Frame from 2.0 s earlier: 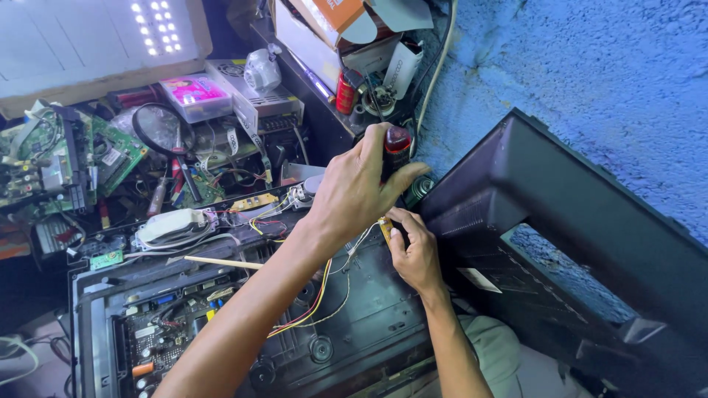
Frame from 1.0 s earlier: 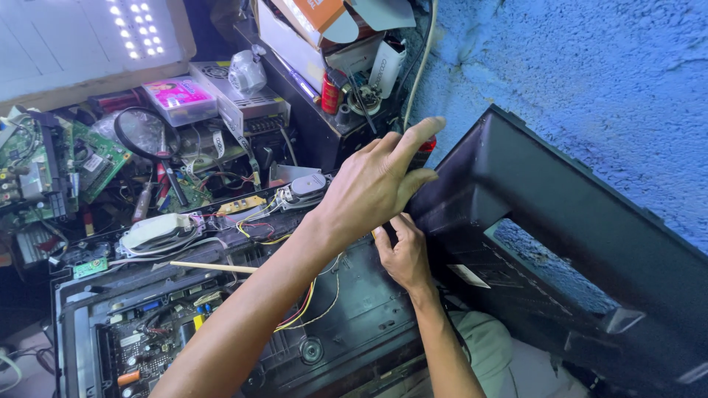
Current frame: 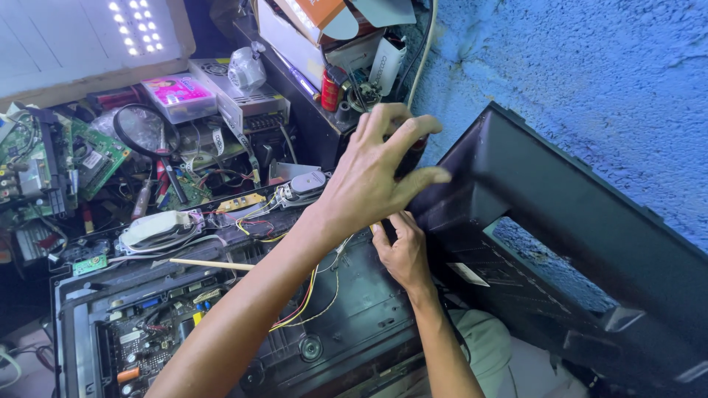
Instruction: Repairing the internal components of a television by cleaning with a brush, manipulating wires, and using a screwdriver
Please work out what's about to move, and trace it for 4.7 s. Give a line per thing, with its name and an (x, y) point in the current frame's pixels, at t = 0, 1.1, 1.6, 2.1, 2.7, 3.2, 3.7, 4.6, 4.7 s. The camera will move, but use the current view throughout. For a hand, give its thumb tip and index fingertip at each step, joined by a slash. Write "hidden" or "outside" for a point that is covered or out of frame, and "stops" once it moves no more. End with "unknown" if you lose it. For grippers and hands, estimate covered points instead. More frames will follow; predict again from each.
red and black handled screwdriver: (407, 161) (401, 155) (400, 154) (405, 162) (398, 156) (384, 151) (393, 157) hidden hidden
left hand: (447, 171)/(439, 119) (416, 166)/(432, 123) (415, 156)/(427, 118) (427, 163)/(429, 118) (430, 166)/(417, 110) (419, 165)/(401, 109) (426, 168)/(411, 109) (424, 125)/(426, 148) (421, 124)/(425, 159)

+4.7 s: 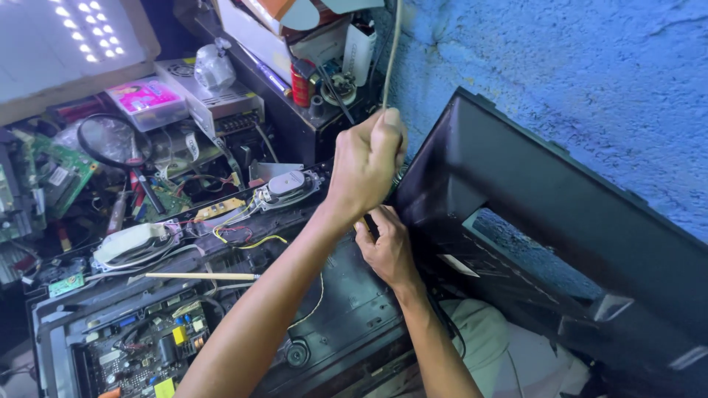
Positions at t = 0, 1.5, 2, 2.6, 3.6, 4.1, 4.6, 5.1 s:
red and black handled screwdriver: hidden (374, 165) (356, 140) (365, 168) (363, 141) (371, 165) (334, 174) (251, 221)
left hand: (392, 118)/(401, 154) (393, 123)/(394, 152) (383, 114)/(382, 124) (388, 119)/(387, 156) (384, 115)/(390, 120) (367, 107)/(382, 140) (355, 109)/(339, 103) (236, 168)/(232, 169)
right hand: (360, 225)/(355, 206) (359, 225)/(354, 209) (359, 224)/(355, 209) (358, 224)/(353, 206) (359, 223)/(355, 208) (358, 225)/(354, 204) (360, 224)/(353, 204) (351, 230)/(345, 218)

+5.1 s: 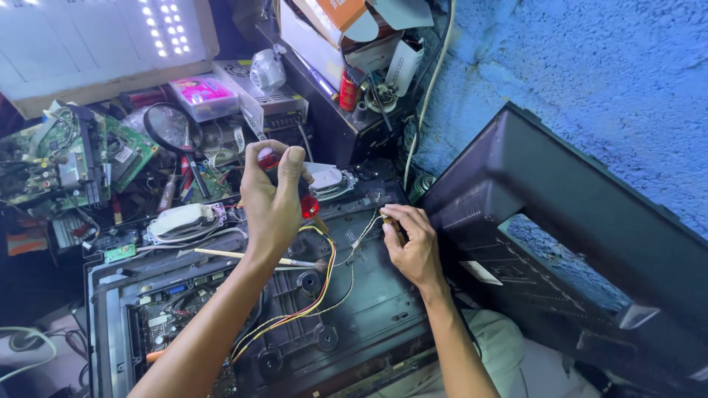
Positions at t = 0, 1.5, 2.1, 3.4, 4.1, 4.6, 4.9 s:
red and black handled screwdriver: (304, 200) (296, 216) (279, 211) (278, 213) (284, 212) (360, 199) (399, 196)
left hand: (298, 150)/(291, 151) (291, 177)/(277, 174) (224, 170)/(230, 170) (222, 172)/(228, 172) (230, 170)/(240, 163) (377, 184)/(342, 147) (423, 203)/(392, 159)
right hand: (385, 223)/(379, 211) (361, 235)/(358, 229) (352, 238)/(346, 231) (354, 240)/(350, 235) (350, 248)/(347, 239) (400, 245)/(386, 236) (424, 258)/(409, 243)

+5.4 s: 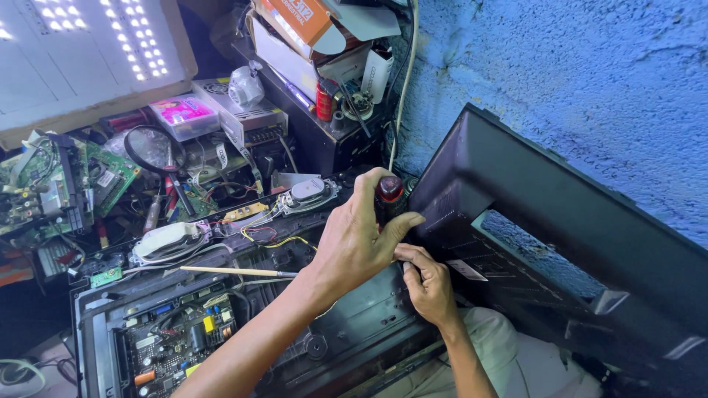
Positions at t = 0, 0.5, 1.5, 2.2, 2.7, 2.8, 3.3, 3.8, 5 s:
red and black handled screwdriver: (389, 208) (395, 208) (439, 216) (448, 212) (444, 201) (442, 206) (422, 208) (429, 209) (420, 216)
left hand: (418, 219)/(391, 176) (423, 223)/(396, 179) (451, 245)/(448, 184) (454, 219)/(463, 184) (453, 214)/(462, 194) (443, 216)/(461, 187) (455, 215)/(448, 187) (435, 218)/(454, 176) (418, 193)/(428, 199)
right hand: (405, 264)/(388, 254) (405, 263)/(391, 257) (400, 263)/(398, 266) (385, 262)/(386, 263) (385, 265)/(387, 262) (385, 264)/(387, 262) (387, 265)/(391, 260) (393, 268)/(399, 268) (388, 272)/(392, 271)

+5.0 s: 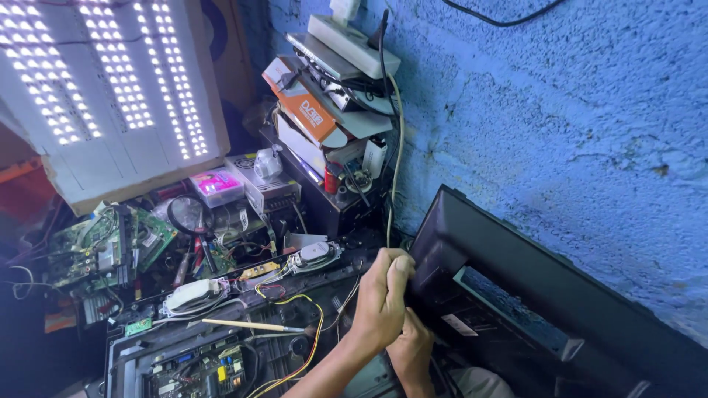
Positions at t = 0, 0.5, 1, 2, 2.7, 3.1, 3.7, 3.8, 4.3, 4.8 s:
red and black handled screwdriver: (405, 279) (401, 266) (403, 273) (389, 288) (307, 336) (287, 329) (274, 321) (274, 320) (279, 331) (282, 333)
left hand: (402, 262)/(411, 265) (413, 264)/(417, 260) (423, 265)/(422, 265) (420, 283)/(400, 279) (299, 347)/(278, 326) (283, 346)/(266, 325) (271, 338)/(253, 325) (272, 337)/(253, 324) (276, 347)/(261, 335) (279, 348)/(264, 336)
right hand: (388, 325)/(392, 324) (387, 323)/(389, 315) (388, 326)/(390, 318) (392, 326)/(391, 317) (366, 333)/(371, 336) (377, 320)/(372, 306) (352, 322)/(350, 303) (356, 319)/(355, 304) (364, 314)/(362, 301) (362, 315)/(360, 302)

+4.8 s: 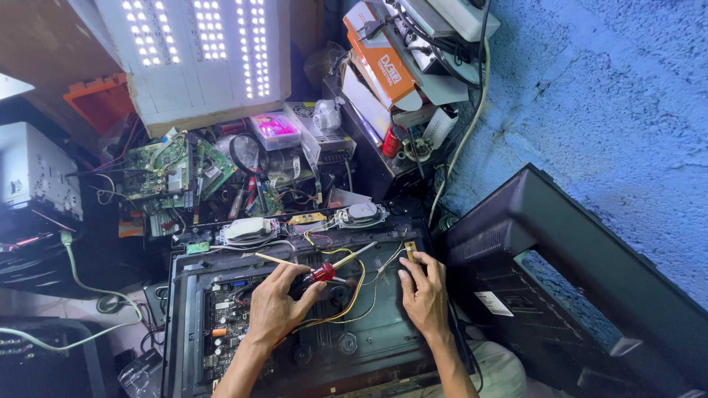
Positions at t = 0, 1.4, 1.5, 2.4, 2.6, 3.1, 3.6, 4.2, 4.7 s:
left hand: (322, 286)/(308, 272) (341, 284)/(316, 283) (344, 284)/(317, 278) (387, 286)/(384, 271) (392, 269)/(388, 261) (394, 263)/(396, 256) stops
right hand: (401, 273)/(400, 260) (393, 276)/(402, 260) (395, 274)/(402, 260) (405, 267)/(410, 247) (407, 266)/(410, 247) (408, 266)/(406, 247) (405, 264)/(406, 247) (407, 257)/(402, 247) (410, 255)/(401, 245)

